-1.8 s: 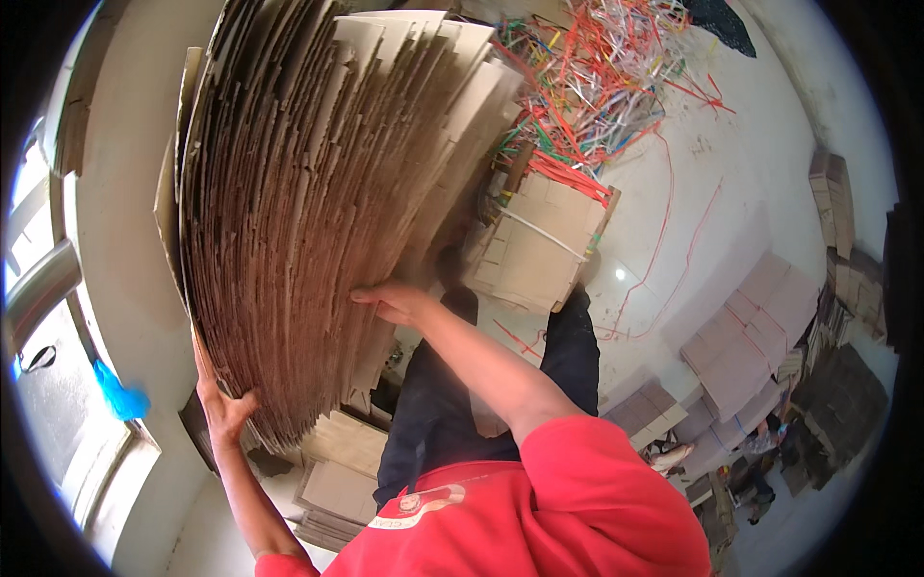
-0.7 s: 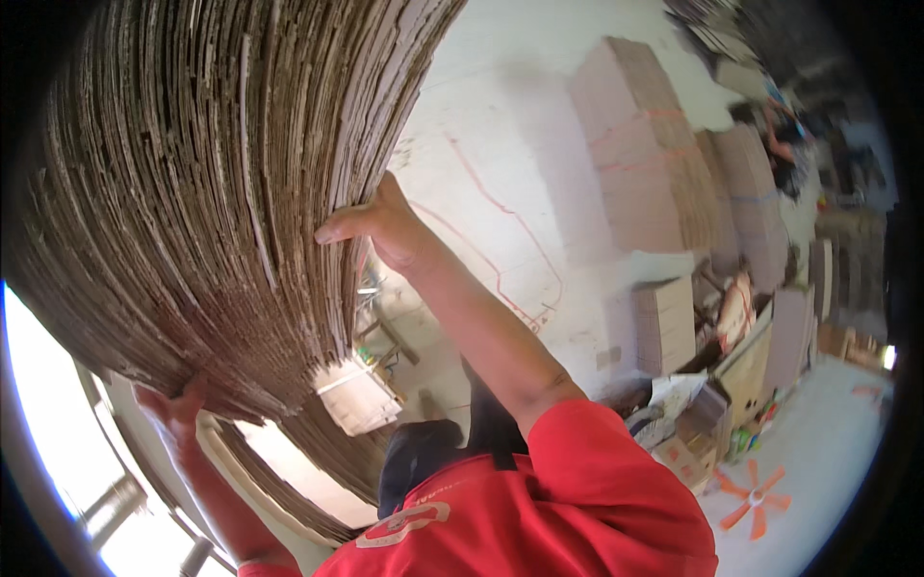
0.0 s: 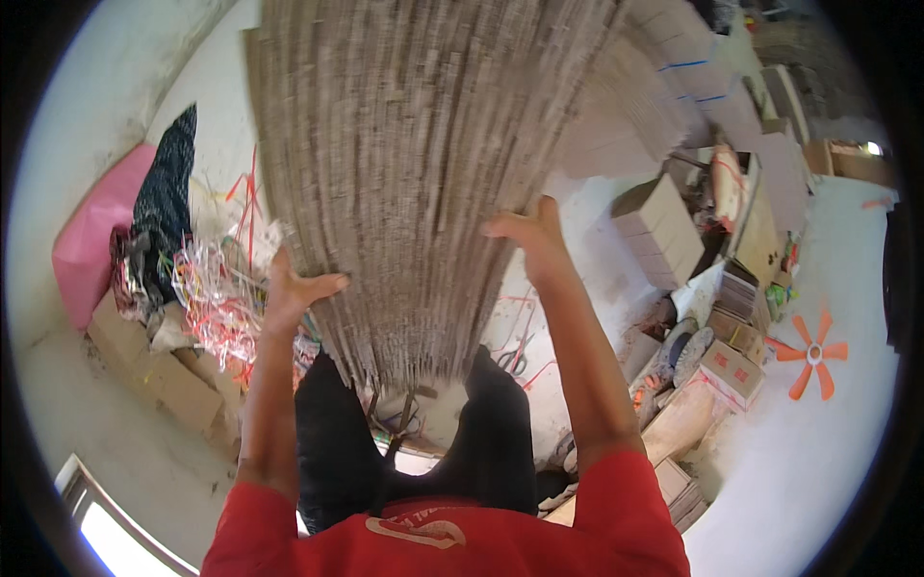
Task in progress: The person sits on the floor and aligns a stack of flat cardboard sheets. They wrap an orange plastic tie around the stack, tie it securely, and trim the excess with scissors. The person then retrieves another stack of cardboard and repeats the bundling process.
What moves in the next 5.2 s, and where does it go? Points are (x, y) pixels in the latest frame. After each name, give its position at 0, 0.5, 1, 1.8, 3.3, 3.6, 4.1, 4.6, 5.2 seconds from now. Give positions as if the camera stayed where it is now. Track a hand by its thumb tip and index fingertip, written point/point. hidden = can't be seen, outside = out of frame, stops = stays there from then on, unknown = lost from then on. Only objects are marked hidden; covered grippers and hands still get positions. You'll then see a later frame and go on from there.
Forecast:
stack of flat brown cardboard sheets: (411, 180) (407, 239) (412, 243) stops
left hand: (344, 281)/(314, 232) (378, 278)/(361, 249) (385, 272)/(371, 244) (377, 271)/(362, 244) (364, 255)/(365, 226) (356, 247)/(345, 220) (368, 246)/(358, 218) (374, 249)/(360, 216) (367, 234)/(358, 224)
right hand: (488, 223)/(494, 202) (444, 249)/(450, 244) (446, 245)/(448, 233) (377, 255)/(374, 221) (376, 249)/(373, 218) (376, 249)/(375, 219) (376, 247)/(375, 217) (389, 259)/(381, 230) (388, 257)/(381, 230)

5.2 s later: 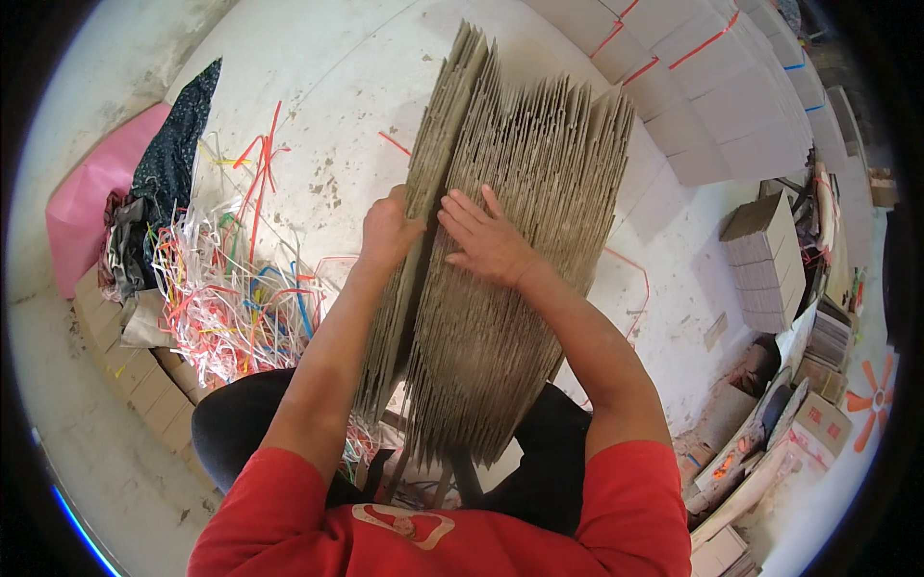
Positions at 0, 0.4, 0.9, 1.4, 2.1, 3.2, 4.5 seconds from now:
stack of flat brown cardboard sheets: (491, 251) (496, 253) (491, 253) (488, 253) (496, 263) (491, 271) (485, 269)
left hand: (420, 220)/(408, 202) (438, 239)/(418, 188) (430, 238)/(416, 181) (414, 226)/(385, 176) (439, 265)/(405, 203) (434, 264)/(389, 198) (428, 261)/(385, 197)
right hand: (451, 258)/(444, 213) (463, 261)/(450, 219) (464, 263)/(450, 223) (461, 260)/(452, 227) (462, 259)/(452, 225) (476, 256)/(481, 218) (465, 273)/(474, 222)

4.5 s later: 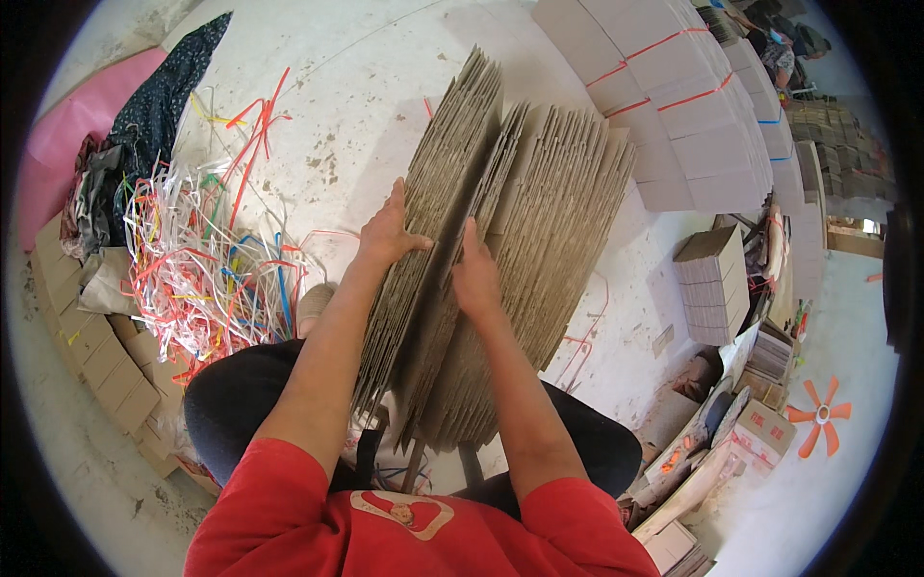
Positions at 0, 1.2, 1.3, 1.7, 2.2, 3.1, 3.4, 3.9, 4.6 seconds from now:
left hand: (426, 246)/(393, 180) (433, 251)/(400, 182) (436, 257)/(402, 181) (435, 264)/(401, 182) (435, 264)/(403, 183) (451, 270)/(415, 192) stops
right hand: (459, 262)/(478, 215) (448, 234)/(473, 196) (451, 236)/(473, 198) (480, 252)/(516, 230) (466, 253)/(505, 222) (468, 233)/(489, 204) (496, 234)/(531, 211) (486, 250)/(518, 224) (476, 247)/(511, 218)

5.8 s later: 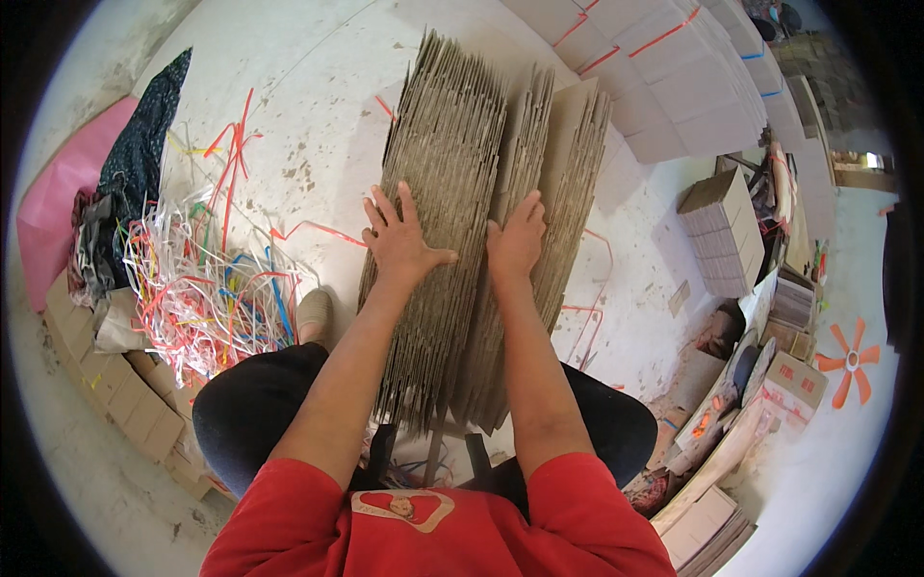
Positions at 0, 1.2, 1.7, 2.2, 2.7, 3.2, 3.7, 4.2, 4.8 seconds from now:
right hand: (495, 224)/(538, 196) (492, 245)/(531, 215) (522, 236)/(548, 212) (513, 243)/(530, 233) (517, 258)/(540, 219) (521, 231)/(545, 191) (510, 220)/(542, 194) (486, 221)/(514, 202) (513, 217)/(518, 204)

